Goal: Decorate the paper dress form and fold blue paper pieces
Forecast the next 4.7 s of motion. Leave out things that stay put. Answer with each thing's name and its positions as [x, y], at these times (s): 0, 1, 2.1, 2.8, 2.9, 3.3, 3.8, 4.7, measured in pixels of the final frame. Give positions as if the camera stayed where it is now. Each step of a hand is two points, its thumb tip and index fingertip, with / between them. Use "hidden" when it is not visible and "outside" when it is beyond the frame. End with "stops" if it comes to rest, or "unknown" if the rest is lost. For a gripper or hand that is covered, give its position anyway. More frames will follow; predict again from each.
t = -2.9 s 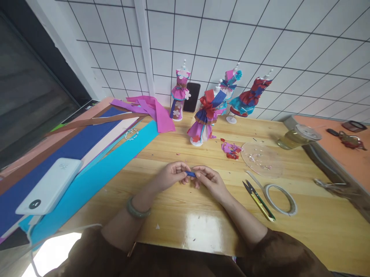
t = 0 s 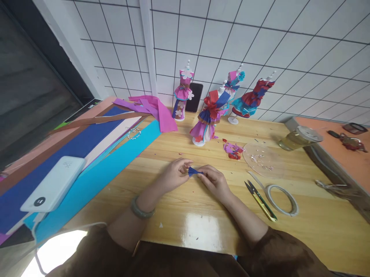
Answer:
left hand: [191, 175]/[194, 163] [191, 175]/[193, 174] [191, 174]/[194, 171] [190, 173]/[194, 172] [190, 173]/[194, 171] [195, 178]/[195, 167] [192, 174]/[194, 167] [191, 173]/[193, 171]

